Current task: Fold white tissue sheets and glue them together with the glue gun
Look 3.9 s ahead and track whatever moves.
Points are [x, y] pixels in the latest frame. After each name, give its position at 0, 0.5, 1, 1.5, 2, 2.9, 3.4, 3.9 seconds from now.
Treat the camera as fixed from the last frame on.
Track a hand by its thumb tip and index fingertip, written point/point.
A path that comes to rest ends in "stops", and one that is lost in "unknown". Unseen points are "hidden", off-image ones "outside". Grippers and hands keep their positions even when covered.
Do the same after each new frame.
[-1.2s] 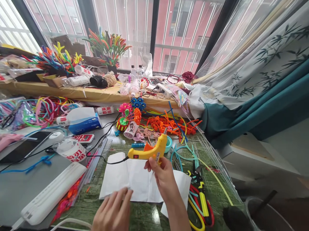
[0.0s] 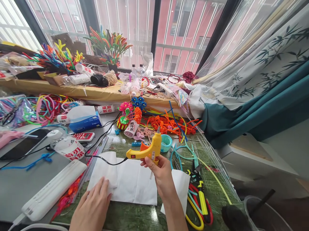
yellow glue gun: [152, 151] [131, 169] [137, 148] [143, 135] [135, 138] [133, 135] [141, 133] [140, 134]
long white tissue strip: [124, 180] [120, 178] [120, 178] [121, 177] [117, 179] [111, 180] [102, 183] [92, 187]
left hand: [103, 196]/[107, 184] [115, 178]/[119, 164] [116, 201]/[121, 188] [107, 187]/[109, 185] [72, 187]/[70, 185] [90, 185]/[88, 190] unknown
right hand: [145, 158]/[144, 156] [124, 178]/[121, 173] [135, 151]/[132, 154] [140, 139]/[137, 141] [134, 141]/[131, 144] [130, 139]/[128, 140] [137, 137]/[136, 139] [137, 139]/[135, 142]

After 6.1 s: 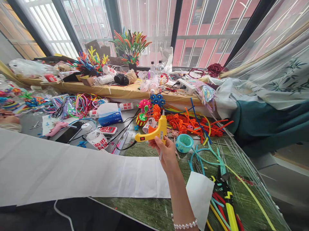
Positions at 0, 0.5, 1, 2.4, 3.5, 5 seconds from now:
yellow glue gun: [158, 132] [159, 131] [166, 127] [156, 139] [154, 149] [154, 152]
long white tissue strip: hidden hidden [121, 177] [126, 180] [128, 176] [125, 174]
right hand: [154, 136]/[153, 138] [155, 136]/[155, 138] [161, 133]/[160, 133] [152, 142]/[152, 142] [149, 154]/[147, 152] [169, 180]/[170, 169]

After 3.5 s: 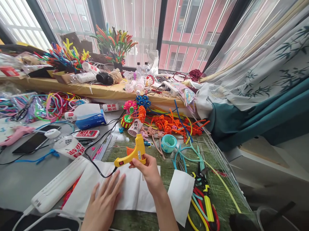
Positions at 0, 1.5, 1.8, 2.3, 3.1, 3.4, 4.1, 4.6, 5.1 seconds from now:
long white tissue strip: [110, 185] [104, 183] stops
small white tissue sheet: [180, 195] [180, 195] [180, 191] [193, 193] [169, 197] [166, 188] [160, 196] [160, 203] [159, 201]
left hand: [115, 192]/[126, 176] [129, 168]/[128, 164] [128, 160]/[126, 160] [140, 166]/[137, 154] [161, 203]/[163, 196] [159, 203]/[158, 187] [158, 203]/[158, 207] [141, 189]/[136, 199] [146, 181]/[145, 187]
right hand: [131, 159]/[131, 157] [153, 184]/[155, 171] [171, 204]/[174, 186] [193, 201]/[189, 197] [168, 199]/[169, 197] [163, 191]/[164, 202] [156, 198]/[158, 203] [181, 192]/[183, 204] outside/[149, 195]

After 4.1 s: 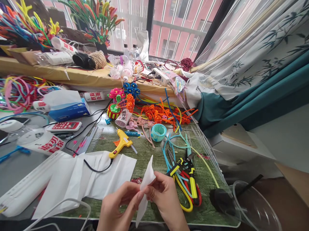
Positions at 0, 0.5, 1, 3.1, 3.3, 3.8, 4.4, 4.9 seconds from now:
yellow glue gun: [122, 141] [122, 141] [122, 141] [110, 168] [117, 169] [120, 167] stops
small white tissue sheet: [146, 186] [148, 192] [147, 190] [221, 177] [167, 168] [157, 173] stops
left hand: [145, 193]/[145, 195] [127, 180]/[124, 190] [134, 172]/[133, 177] [116, 176]/[106, 189] [122, 176]/[114, 190] [124, 172]/[116, 185] stops
right hand: [143, 188]/[146, 192] [169, 178]/[171, 189] [123, 224]/[138, 184] [199, 202]/[195, 173] [159, 185]/[154, 165] [148, 184]/[145, 167] [147, 184]/[143, 168] [139, 186]/[134, 172]

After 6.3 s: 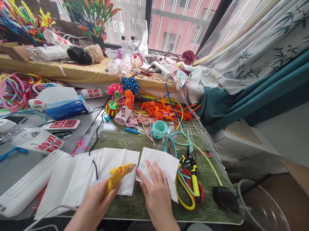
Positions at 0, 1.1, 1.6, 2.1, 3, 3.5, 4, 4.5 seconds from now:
yellow glue gun: [117, 175] hidden hidden [118, 178] [116, 164] [117, 165] [115, 167] [115, 167]

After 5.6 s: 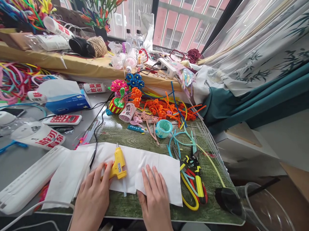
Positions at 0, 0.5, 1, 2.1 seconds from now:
right hand: [137, 190]/[141, 169] [141, 190]/[141, 170] [144, 178]/[144, 159] [140, 171]/[141, 153]

